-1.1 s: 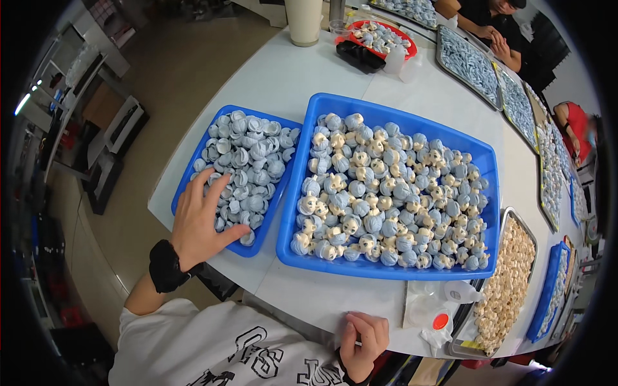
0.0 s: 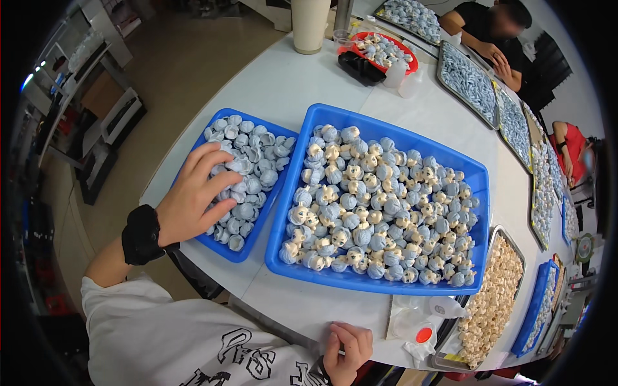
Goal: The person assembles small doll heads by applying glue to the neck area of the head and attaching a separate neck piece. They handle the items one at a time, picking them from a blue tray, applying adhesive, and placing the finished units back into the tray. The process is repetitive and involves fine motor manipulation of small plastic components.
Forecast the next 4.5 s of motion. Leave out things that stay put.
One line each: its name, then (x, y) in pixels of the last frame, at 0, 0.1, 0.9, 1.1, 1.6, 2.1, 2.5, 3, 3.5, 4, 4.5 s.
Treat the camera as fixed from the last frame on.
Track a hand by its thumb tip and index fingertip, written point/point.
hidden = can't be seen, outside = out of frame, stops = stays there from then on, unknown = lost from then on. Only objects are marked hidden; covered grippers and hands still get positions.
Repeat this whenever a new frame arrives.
pile of light blue plastic shells: (243, 174) (242, 174) (238, 180) (237, 178) (235, 173) (238, 172) (236, 171) (234, 167) (224, 167) (230, 173) (229, 174)
left hand: (226, 203)/(237, 179) (226, 207)/(237, 182) (225, 152)/(226, 121) (234, 189)/(235, 149) (223, 216)/(226, 182) (241, 225)/(238, 166) (239, 235)/(240, 185) (282, 205)/(292, 184) (244, 254)/(245, 240) (216, 204)/(214, 186) (214, 188)/(214, 175)
right hand: (336, 334)/(337, 328) (336, 334)/(337, 328) (335, 333)/(335, 329) (335, 333)/(335, 329) (341, 332)/(340, 328) (350, 335)/(349, 333) (351, 333)/(349, 330) (352, 320)/(351, 318) (350, 324)/(348, 322) (344, 331)/(347, 327) (340, 326)/(341, 322)

